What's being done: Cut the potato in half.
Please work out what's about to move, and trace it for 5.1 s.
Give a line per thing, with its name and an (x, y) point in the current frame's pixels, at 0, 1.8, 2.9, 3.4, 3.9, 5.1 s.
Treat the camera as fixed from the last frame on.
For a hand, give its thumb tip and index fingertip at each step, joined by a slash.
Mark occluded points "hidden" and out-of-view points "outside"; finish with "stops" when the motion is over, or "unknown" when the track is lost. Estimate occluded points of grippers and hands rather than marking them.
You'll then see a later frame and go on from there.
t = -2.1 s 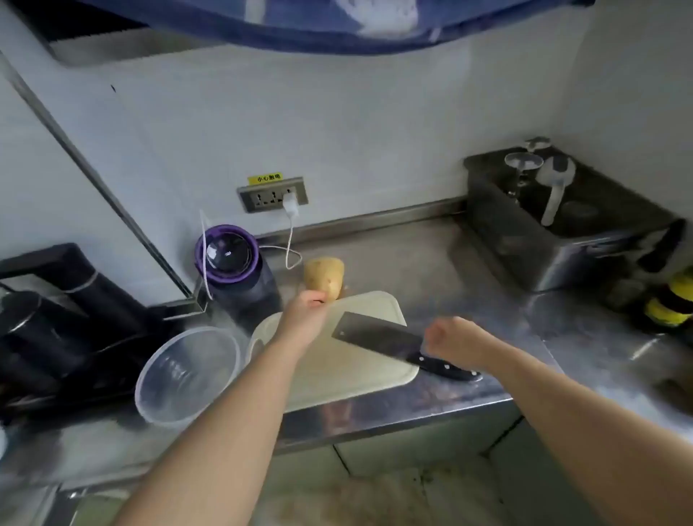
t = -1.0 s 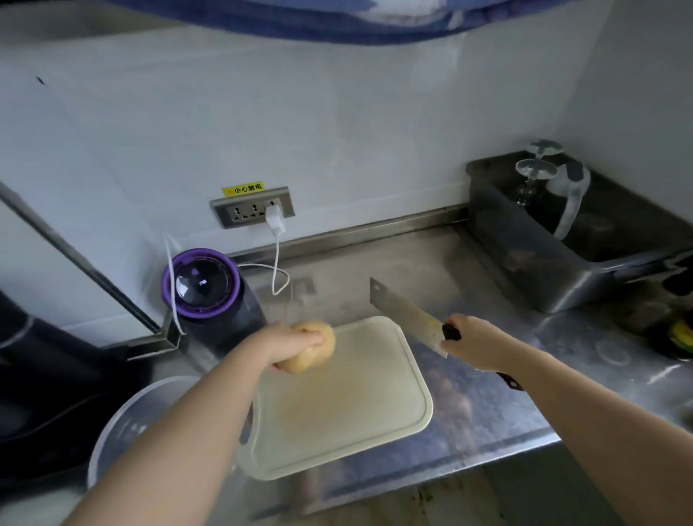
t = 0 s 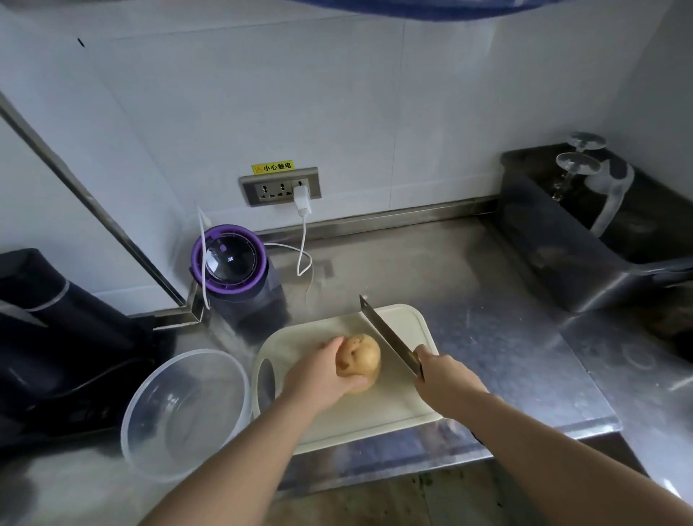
steel cleaver with black handle: (398, 346) (356, 347) (378, 369) (382, 375) (380, 372) (372, 310)
left hand: (364, 371)/(343, 331) (358, 371)/(341, 346) (350, 318)/(346, 301) (403, 320)/(405, 313) (366, 319)/(363, 308) (320, 333)/(301, 352)
right hand: (423, 369)/(418, 363) (390, 377)/(380, 363) (395, 402)/(402, 404) (390, 391)/(403, 403) (392, 392)/(402, 398) (391, 329)/(406, 347)

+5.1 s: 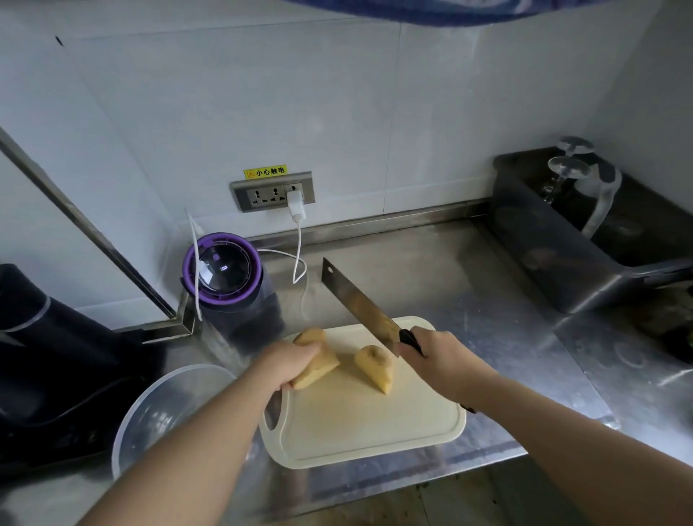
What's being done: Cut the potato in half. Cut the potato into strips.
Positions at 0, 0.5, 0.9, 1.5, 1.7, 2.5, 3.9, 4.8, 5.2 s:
steel cleaver with black handle: (374, 318) (413, 317) (439, 325) (425, 364) (419, 363) (397, 368) (400, 382) (412, 330) (423, 327)
yellow potato: (376, 367) (387, 367) (395, 337) (400, 370) (397, 373) (397, 379) (428, 370) stops
potato wedge: hidden hidden hidden hidden hidden hidden hidden (382, 364) (371, 387)
left hand: (319, 342)/(299, 361) (394, 372)/(393, 337) (385, 339)/(377, 317) (399, 381)/(366, 336) (383, 370)/(364, 347) (386, 368)/(365, 355) (412, 334)/(417, 317) (412, 377)/(368, 338) (379, 365)/(367, 324)
right hand: (394, 337)/(409, 355) (434, 338)/(453, 363) (458, 347)/(477, 373) (444, 383)/(444, 382) (436, 386)/(432, 374) (429, 410)/(419, 393) (407, 396)/(420, 416) (433, 357)/(447, 375) (442, 348)/(454, 367)

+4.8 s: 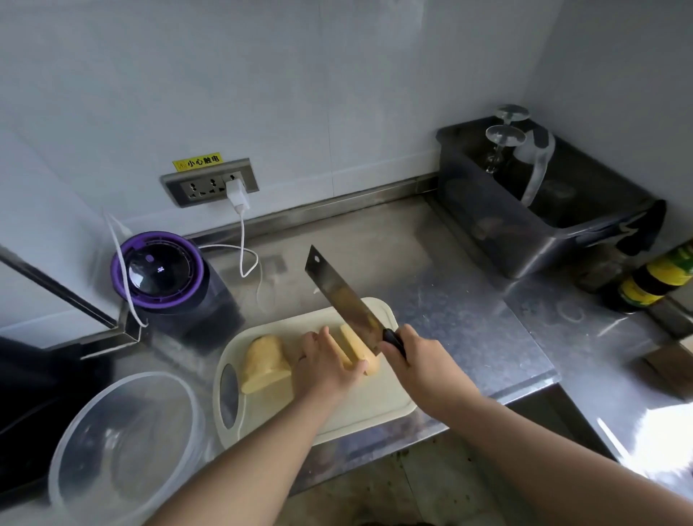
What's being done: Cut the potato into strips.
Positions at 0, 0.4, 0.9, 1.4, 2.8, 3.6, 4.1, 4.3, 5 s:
steel cleaver with black handle: (357, 312) (370, 308) (391, 320) (388, 328) (364, 347) (375, 339) (366, 349) (362, 349) (367, 351)
yellow potato: (362, 350) (362, 350) (358, 340) (358, 357) (360, 362) (357, 361) stops
potato wedge: (336, 349) (325, 374) (306, 349) stops
left hand: (367, 357)/(323, 324) (335, 350)/(321, 311) (376, 346)/(339, 330) (354, 367)/(342, 347) (352, 352)/(342, 345) stops
right hand: (379, 337)/(395, 353) (390, 326)/(404, 344) (412, 339)/(424, 349) (409, 352)/(406, 345) (409, 390)/(387, 360) (419, 373)/(401, 356) (414, 383)/(391, 361) (415, 390)/(388, 363) (412, 382)/(390, 362)

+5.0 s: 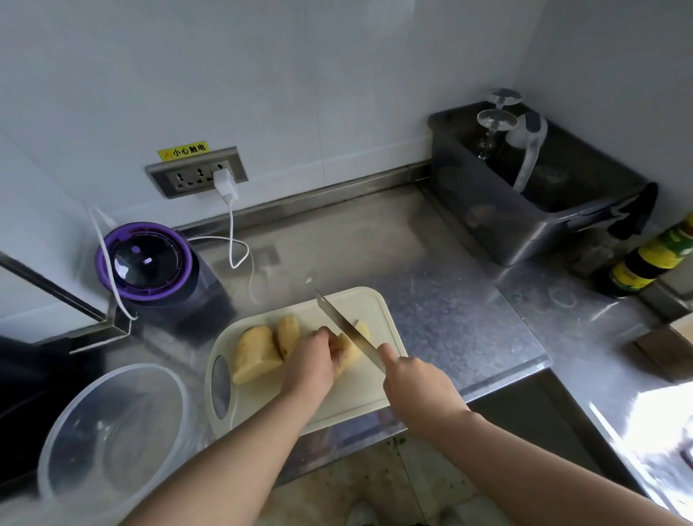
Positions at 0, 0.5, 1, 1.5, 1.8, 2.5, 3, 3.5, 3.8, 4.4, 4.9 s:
left hand: (340, 341)/(331, 336) (350, 304)/(352, 319) (356, 274)/(367, 279) (336, 345)/(330, 339) (333, 343)/(329, 340) (334, 343)/(328, 341) (336, 348)/(330, 337) (333, 344)/(329, 339) (333, 342)/(328, 337) (333, 346)/(327, 344) (334, 345)/(329, 344)
right hand: (403, 370)/(381, 350) (410, 377)/(386, 352) (418, 367)/(396, 348) (409, 370)/(382, 346) (403, 374)/(377, 347) (404, 383)/(379, 355) (406, 368)/(384, 345) (403, 371)/(381, 350) (401, 375)/(377, 350) (403, 380)/(380, 359) (386, 381)/(361, 341)

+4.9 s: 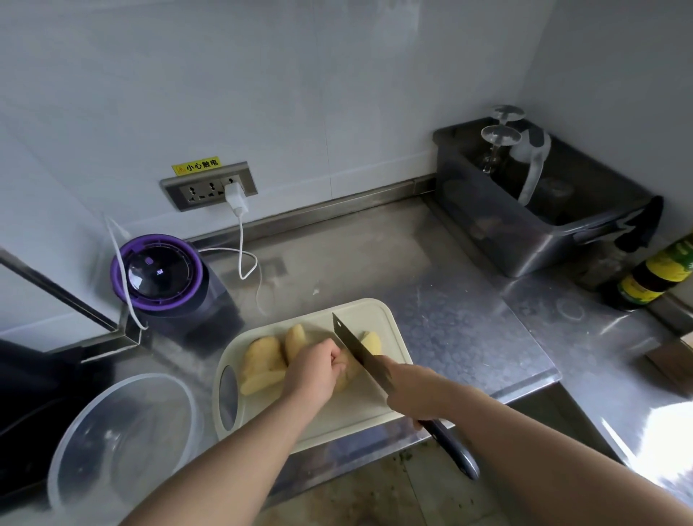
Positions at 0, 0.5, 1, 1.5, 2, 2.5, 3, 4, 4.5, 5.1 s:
steel cleaver with black handle: (368, 360) (382, 351) (357, 359) (351, 355) (363, 362) (377, 347) (378, 337) (347, 356) (346, 358) (366, 362)
right hand: (393, 393)/(368, 353) (407, 369)/(384, 344) (397, 388)/(367, 357) (406, 397)/(379, 367) (410, 396)/(384, 370) (407, 366)/(395, 351) (411, 361)/(395, 342) (408, 396)/(377, 364) (398, 399)/(372, 366) (417, 390)/(390, 366)

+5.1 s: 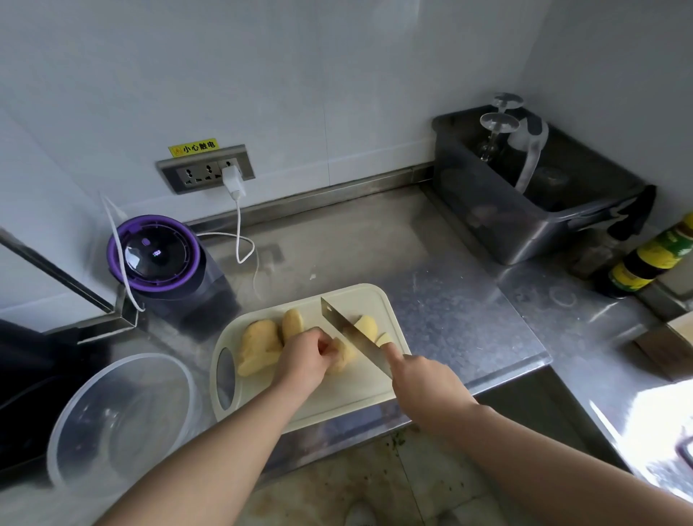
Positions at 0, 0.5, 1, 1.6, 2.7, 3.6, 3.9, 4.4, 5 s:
steel cleaver with black handle: (363, 344) (347, 345) (363, 350) (347, 348) (354, 338) (378, 312) (392, 304) (386, 323) (446, 301)
yellow potato: (339, 356) (338, 357) (336, 356) (336, 359) (337, 353) (352, 350) (340, 352) stops
left hand: (337, 348)/(330, 346) (336, 346)/(327, 341) (336, 347)/(330, 345) (334, 352)/(326, 347) (334, 346)/(330, 343) (358, 341)/(347, 312) (360, 315)/(351, 303) (375, 332)/(376, 319) (359, 316)/(361, 312)
right hand: (413, 370)/(386, 348) (403, 384)/(374, 349) (404, 381)/(384, 353) (406, 379)/(375, 348) (404, 364)/(377, 340) (414, 335)/(395, 311) (427, 324)/(412, 306) (424, 327)/(383, 302) (480, 316)/(445, 292)

